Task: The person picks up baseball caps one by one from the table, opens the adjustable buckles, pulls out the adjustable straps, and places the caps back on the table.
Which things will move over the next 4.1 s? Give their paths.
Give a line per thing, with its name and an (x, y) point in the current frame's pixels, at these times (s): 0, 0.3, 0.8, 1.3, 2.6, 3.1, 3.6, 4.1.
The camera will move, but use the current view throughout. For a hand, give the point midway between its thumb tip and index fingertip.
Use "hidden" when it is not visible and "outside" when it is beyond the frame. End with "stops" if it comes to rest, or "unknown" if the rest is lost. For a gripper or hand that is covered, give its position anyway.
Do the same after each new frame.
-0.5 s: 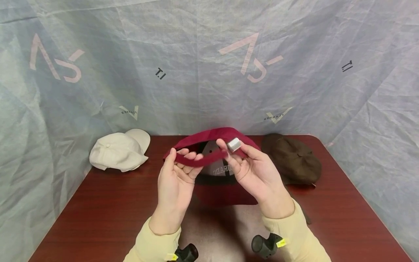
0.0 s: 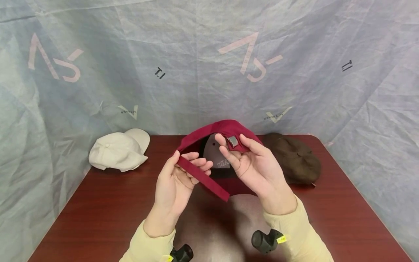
maroon baseball cap: (219, 153) (217, 149) (200, 144) (187, 140) (185, 152) (184, 159) (186, 160) (187, 158)
left hand: (187, 152) (187, 147) (169, 140) (157, 137) (155, 157) (159, 163) (160, 164) (164, 160)
right hand: (235, 133) (230, 131) (226, 133) (217, 128) (209, 148) (212, 156) (212, 155) (214, 152)

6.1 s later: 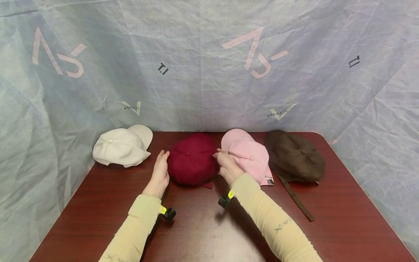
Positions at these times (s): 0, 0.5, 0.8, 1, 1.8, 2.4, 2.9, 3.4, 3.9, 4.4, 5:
left hand: (165, 151) (197, 157) (197, 149) (196, 146) (200, 147) (178, 147) (132, 154) (110, 166) (105, 168) (109, 162) (114, 157)
right hand: (215, 153) (215, 154) (214, 159) (213, 160) (214, 164) (216, 158) (207, 149) (177, 154) (155, 171) (149, 179) (152, 178)

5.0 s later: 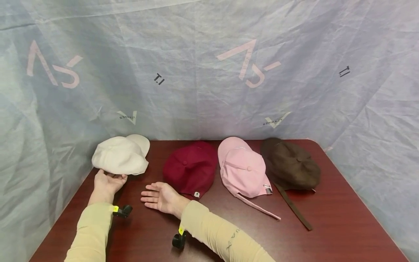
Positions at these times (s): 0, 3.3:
white baseball cap: (120, 155) (136, 136)
right hand: (148, 187) (175, 144)

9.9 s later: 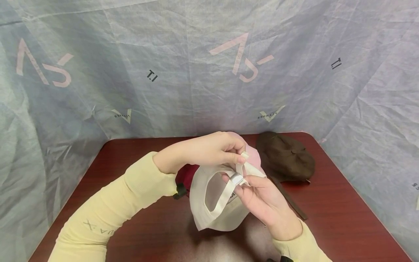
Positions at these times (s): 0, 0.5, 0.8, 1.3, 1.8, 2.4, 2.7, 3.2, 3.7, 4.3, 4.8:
white baseball cap: (221, 195) (221, 187) (222, 184) (226, 176) (226, 170) (226, 165) (227, 163) (230, 162) (230, 163) (223, 167) (211, 156)
left hand: (242, 165) (243, 154) (246, 146) (223, 156) (226, 171) (225, 171) (219, 172) (209, 176) (204, 181) (217, 222) (214, 164)

